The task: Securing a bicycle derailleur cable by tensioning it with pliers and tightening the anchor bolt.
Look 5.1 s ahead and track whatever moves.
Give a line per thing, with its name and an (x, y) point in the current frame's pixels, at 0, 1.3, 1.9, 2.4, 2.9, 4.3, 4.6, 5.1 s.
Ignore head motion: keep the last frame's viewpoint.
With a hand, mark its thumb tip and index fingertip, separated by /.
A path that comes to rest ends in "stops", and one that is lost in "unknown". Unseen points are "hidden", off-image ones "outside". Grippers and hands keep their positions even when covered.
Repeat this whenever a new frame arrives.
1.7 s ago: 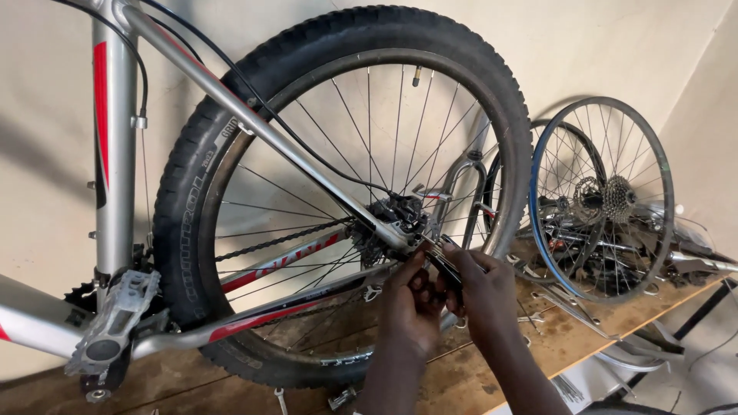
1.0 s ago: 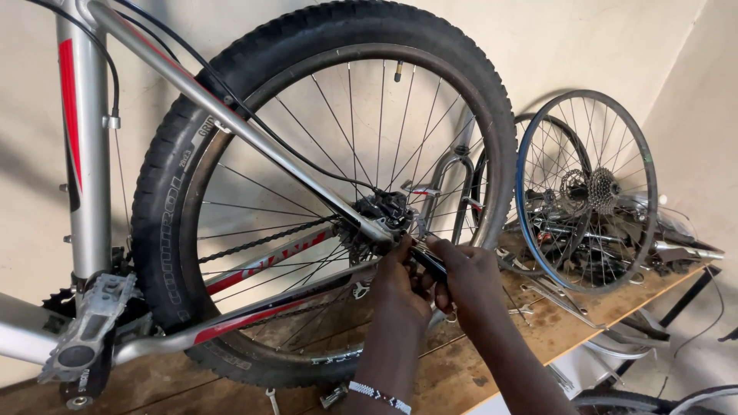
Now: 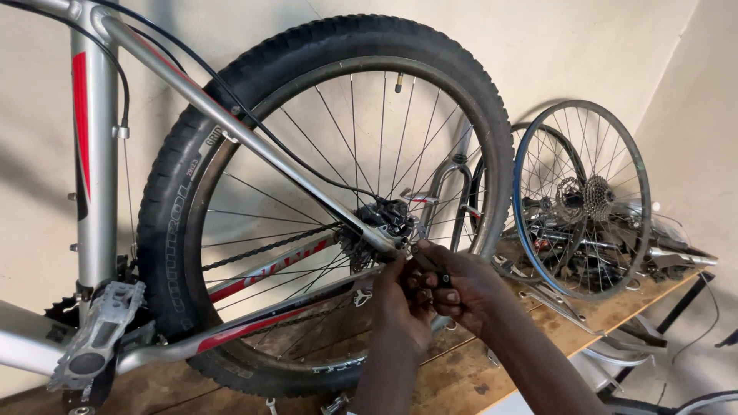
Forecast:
folding multi-tool: (431, 269) (444, 264) (434, 268) (445, 264) (443, 267) (447, 268) (453, 266) (446, 276)
left hand: (404, 259)/(414, 261) (419, 248)/(423, 249) (404, 260)/(425, 275) (418, 256)/(430, 255) (408, 254)/(424, 260) (428, 256)/(437, 268) (421, 249)/(436, 265) (426, 249)/(436, 270)
right hand: (421, 242)/(423, 263) (440, 266)/(453, 250) (430, 274)/(446, 273) (437, 279)/(454, 245) (438, 282)/(436, 251) (463, 254)/(445, 269) (441, 276)/(449, 262) (453, 258)/(450, 289)

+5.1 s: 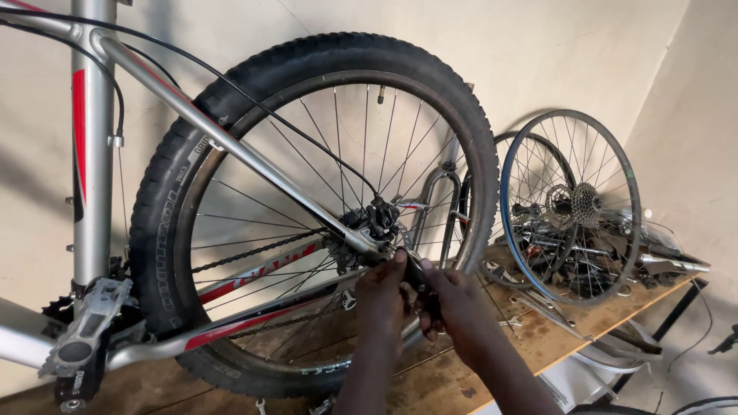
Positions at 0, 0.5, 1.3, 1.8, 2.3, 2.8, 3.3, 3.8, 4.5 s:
folding multi-tool: (419, 279) (412, 285) (407, 266) (408, 279) (398, 268) (404, 269) (406, 267) (412, 271) (403, 331)
left hand: (400, 254)/(411, 274) (372, 221)/(351, 209) (377, 210)/(356, 215) (375, 212)/(359, 210) (373, 211)/(358, 207) (373, 211)/(358, 206) (375, 218)/(360, 209) stops
right hand: (425, 262)/(423, 292) (410, 269)/(411, 273) (389, 273)/(411, 252) (409, 253)/(398, 275) (384, 277)/(395, 271) (382, 266)/(411, 257) (396, 277)/(396, 273) (406, 264)/(410, 256) (413, 262)/(408, 275)

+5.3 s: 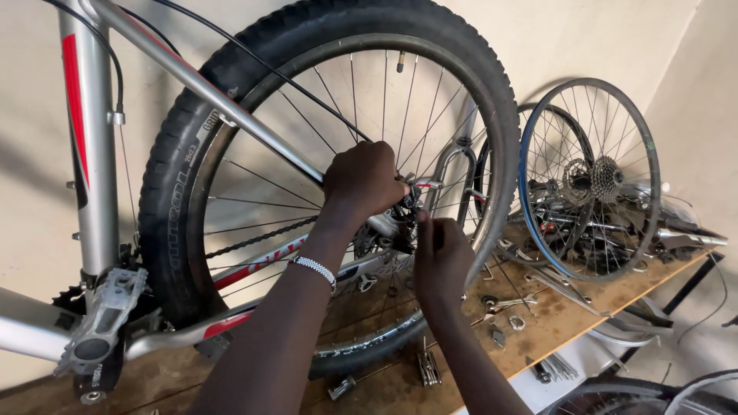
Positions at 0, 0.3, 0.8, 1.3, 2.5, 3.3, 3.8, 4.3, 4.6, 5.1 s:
black disc brake caliper: (407, 202) (404, 197) (404, 198) (404, 194) (423, 172) (392, 295) (257, 393) stops
blue cloth: hidden hidden hidden hidden hidden outside outside outside (365, 341) (428, 205)
left hand: (397, 184)/(387, 184) (395, 183)/(385, 185) (394, 181)/(385, 182) (394, 180)/(385, 181) (412, 164)/(405, 168) (377, 286)/(369, 283) outside outside (348, 369)/(355, 407) (341, 222)/(361, 250)
right hand: (418, 218)/(423, 234) (408, 215)/(416, 231) (403, 217)/(416, 228) (404, 215)/(414, 227) (444, 225)/(441, 232) (412, 289)/(409, 291) (336, 359)/(324, 374) (243, 408)/outside (371, 324)/(373, 341) (416, 207)/(421, 193)

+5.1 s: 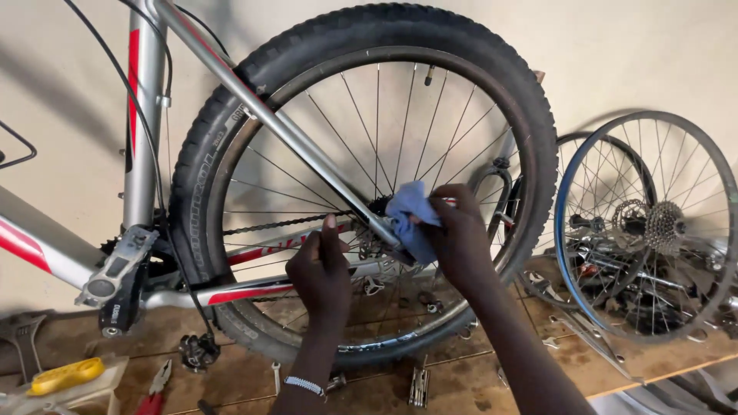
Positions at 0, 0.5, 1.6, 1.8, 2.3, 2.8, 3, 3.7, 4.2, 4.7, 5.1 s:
black disc brake caliper: (199, 350) (199, 350) (199, 350) (199, 350) (199, 350) (199, 350) (199, 350) (199, 350) (112, 406) outside (167, 411)
blue cloth: (412, 219) (414, 220) (453, 311) (367, 384) outside (266, 400) (268, 402) outside outside outside outside
left hand: (330, 221)/(347, 251) (338, 215)/(352, 248) (327, 320)/(351, 350) (240, 401)/(277, 409) outside/(267, 396) outside/(273, 398) outside outside/(244, 412) (154, 382)/(188, 366) outside/(226, 369) (259, 394)/(259, 359)
right hand: (416, 221)/(424, 208) (405, 218)/(413, 213) (450, 306)/(448, 271) (375, 365)/(373, 352) (291, 390)/(289, 393) (334, 408)/(334, 390) (335, 406)/(327, 395) (281, 399)/(280, 397) outside/(222, 400) (262, 408)/outside outside

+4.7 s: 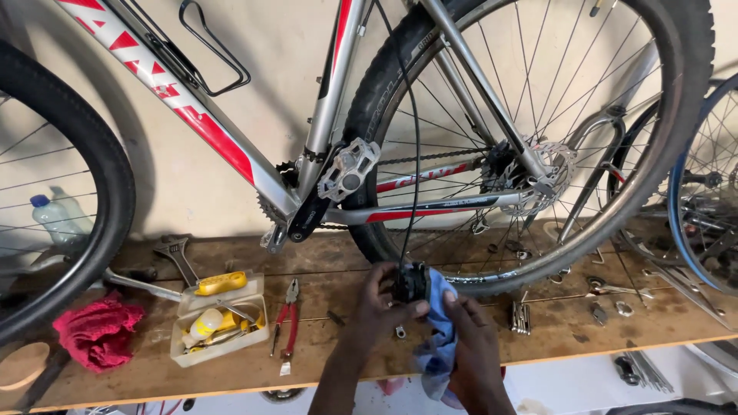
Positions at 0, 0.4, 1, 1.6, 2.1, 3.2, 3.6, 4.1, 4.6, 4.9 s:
black disc brake caliper: (409, 282) (428, 273) (428, 282) (448, 252) (469, 259) (474, 274) (444, 260) (430, 265) (421, 280) (416, 289)
blue cloth: (437, 334) (471, 305) (443, 239) (454, 346) (459, 330) (474, 295) (446, 324) (431, 331) (427, 319) (437, 306)
left hand: (423, 303)/(401, 270) (448, 284)/(435, 261) (418, 240)/(440, 244) (434, 240)/(450, 230) (470, 255)/(473, 247) (471, 251)/(484, 262) (451, 247)/(458, 265) (426, 236)/(445, 248) (422, 251)/(426, 265) (403, 266)/(413, 264)
right hand: (446, 297)/(440, 310) (474, 305)/(476, 300) (435, 287)/(436, 259) (461, 312)/(459, 320) (470, 304)/(478, 300) (490, 255)/(486, 247) (463, 232)/(463, 228) (436, 238)/(435, 243) (443, 229)/(439, 244) (475, 221)/(464, 233)

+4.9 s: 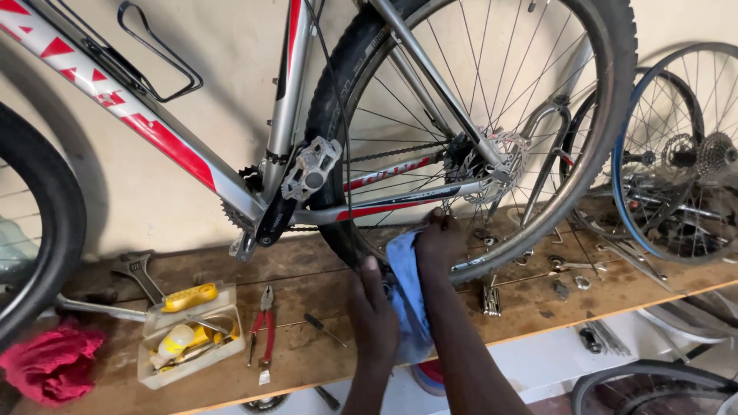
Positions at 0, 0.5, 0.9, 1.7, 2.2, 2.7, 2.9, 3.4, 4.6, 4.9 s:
black disc brake caliper: (384, 279) (365, 256) (385, 261) (296, 297) (300, 285) (328, 259) (340, 253) (342, 254) (351, 248) (356, 249)
blue cloth: (407, 294) (426, 306) (397, 314) (326, 356) (327, 348) (352, 322) (362, 320) (362, 330) (371, 299) (376, 292)
small black-handled screwdriver: (322, 329) (322, 329) (322, 329) hidden hidden (396, 273) (415, 289) hidden (391, 264) (387, 298)
left hand: (369, 257)/(379, 255) (337, 237)/(363, 232) (356, 242)/(380, 237) (271, 278)/(314, 276) (285, 276)/(305, 273) (342, 243)/(340, 251) (354, 247)/(351, 246) (359, 250)/(351, 246) (365, 253)/(365, 241) (367, 254)/(363, 237)
right hand: (438, 209)/(428, 221) (430, 243)/(408, 246) (407, 261)/(408, 258) (371, 311)/(370, 314) (333, 311)/(337, 315) (420, 255)/(390, 257) (400, 268)/(385, 265) (398, 295)/(368, 283) (389, 271)/(404, 249) (384, 288)/(383, 285)

